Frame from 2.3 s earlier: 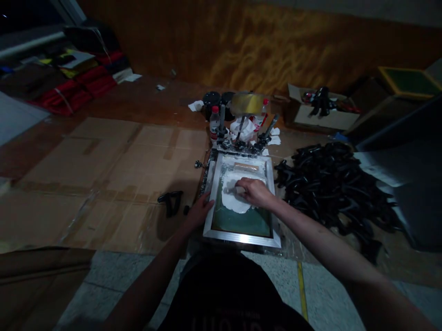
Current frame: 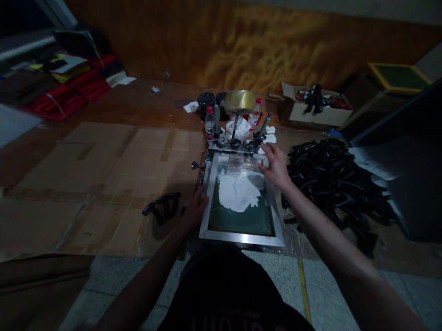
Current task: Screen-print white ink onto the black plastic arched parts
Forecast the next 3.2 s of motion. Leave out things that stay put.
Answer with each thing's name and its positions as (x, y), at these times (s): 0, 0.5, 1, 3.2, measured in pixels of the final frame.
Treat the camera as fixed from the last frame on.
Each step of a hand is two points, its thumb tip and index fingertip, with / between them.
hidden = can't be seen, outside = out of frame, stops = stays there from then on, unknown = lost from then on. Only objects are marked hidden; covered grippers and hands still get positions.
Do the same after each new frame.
small ink squeegee: (236, 164) (237, 201) (233, 181) (235, 156)
left hand: (206, 195)/(206, 187) (211, 200)/(209, 193) (210, 200)/(208, 192) (201, 184)/(209, 183)
right hand: (260, 163)/(261, 151) (244, 203)/(238, 205) (236, 190)/(230, 184) (274, 176)/(271, 176)

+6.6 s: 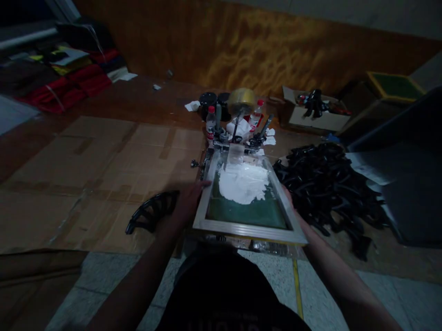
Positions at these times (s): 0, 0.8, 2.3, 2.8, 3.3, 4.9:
aluminium screen printing frame: (247, 193) (259, 142) stops
small ink squeegee: (235, 155) (228, 193) hidden hidden hidden (239, 136)
bunch of black arched plastic parts: (148, 213) (148, 213) (137, 219) (133, 188) (134, 184) (152, 129)
left hand: (201, 182)/(209, 183) (208, 201)/(206, 193) unknown
right hand: (267, 188)/(271, 187) (239, 200)/(233, 198) (172, 214)/(171, 213) (153, 208)/(156, 198) (178, 171)/(176, 170) (238, 194)/(234, 190)

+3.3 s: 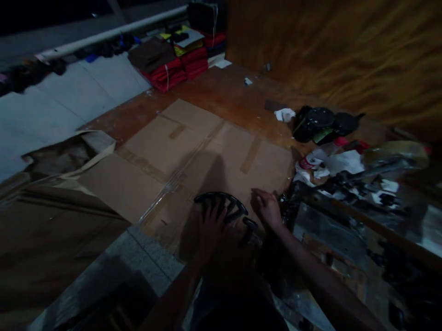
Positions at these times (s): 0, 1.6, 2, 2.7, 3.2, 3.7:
aluminium screen printing frame: (394, 221) (394, 221) (394, 221) outside (357, 296) (357, 296)
small ink squeegee: hidden (402, 213) (402, 213) (402, 213) (354, 244) (332, 271)
bunch of black arched plastic parts: (220, 204) (242, 137) stops
black arched plastic part: hidden hidden (392, 318) (337, 279) hidden hidden
right hand: (258, 198)/(252, 193) (335, 272)/(326, 260) (398, 325)/(387, 308) (345, 286)/(334, 269) (361, 260)/(362, 241) (355, 300)/(338, 286)

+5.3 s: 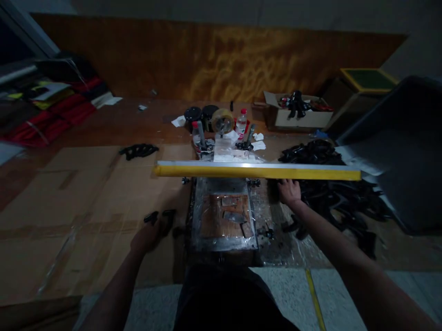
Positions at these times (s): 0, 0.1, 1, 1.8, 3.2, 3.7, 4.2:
aluminium screen printing frame: (249, 167) (249, 167) (238, 211) (265, 165) (265, 165) (265, 165) (243, 207)
small ink squeegee: (222, 150) (222, 150) (222, 150) (225, 216) (224, 145) stops
black arched plastic part: (282, 187) (279, 186) hidden hidden (133, 224) (139, 226) (145, 228)
black arched plastic part: hidden hidden hidden hidden (276, 190) (231, 201) hidden
right hand: (282, 188)/(279, 186) (280, 188)/(277, 185) (256, 188)/(257, 185) (232, 220)/(227, 220) (271, 184)/(273, 182) (248, 205)/(239, 197) (266, 184)/(263, 184)

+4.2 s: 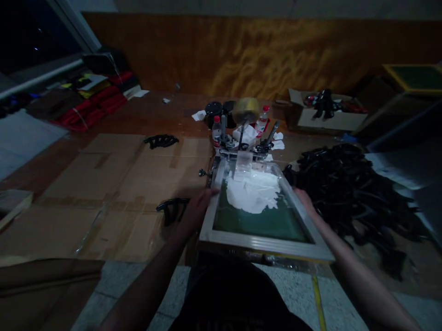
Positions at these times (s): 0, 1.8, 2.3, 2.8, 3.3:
aluminium screen printing frame: (258, 204) (276, 160) (276, 160) (276, 160) (250, 209)
black arched plastic part: hidden (242, 203) (195, 211) (153, 218) (153, 218)
black arched plastic part: hidden hidden (302, 200) (237, 203) hidden
left hand: (210, 190)/(218, 190) (226, 192)/(232, 197) unknown
right hand: (284, 184)/(280, 184) (245, 208)/(246, 205) (309, 203)/(300, 201) (243, 206)/(237, 203) (284, 183)/(280, 181)

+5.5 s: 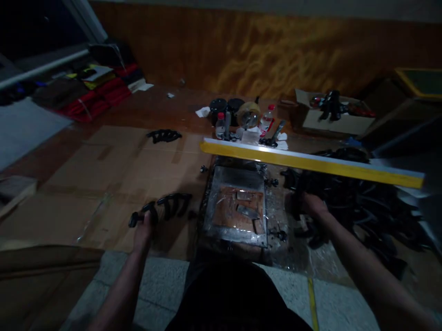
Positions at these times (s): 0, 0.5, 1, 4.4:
aluminium screen printing frame: (290, 161) (290, 161) (261, 201) (269, 198)
black arched plastic part: (298, 202) (238, 202) hidden (131, 226)
right hand: (302, 202)/(297, 200) (248, 203)/(241, 201) (286, 181)/(282, 181) (283, 185)/(281, 180)

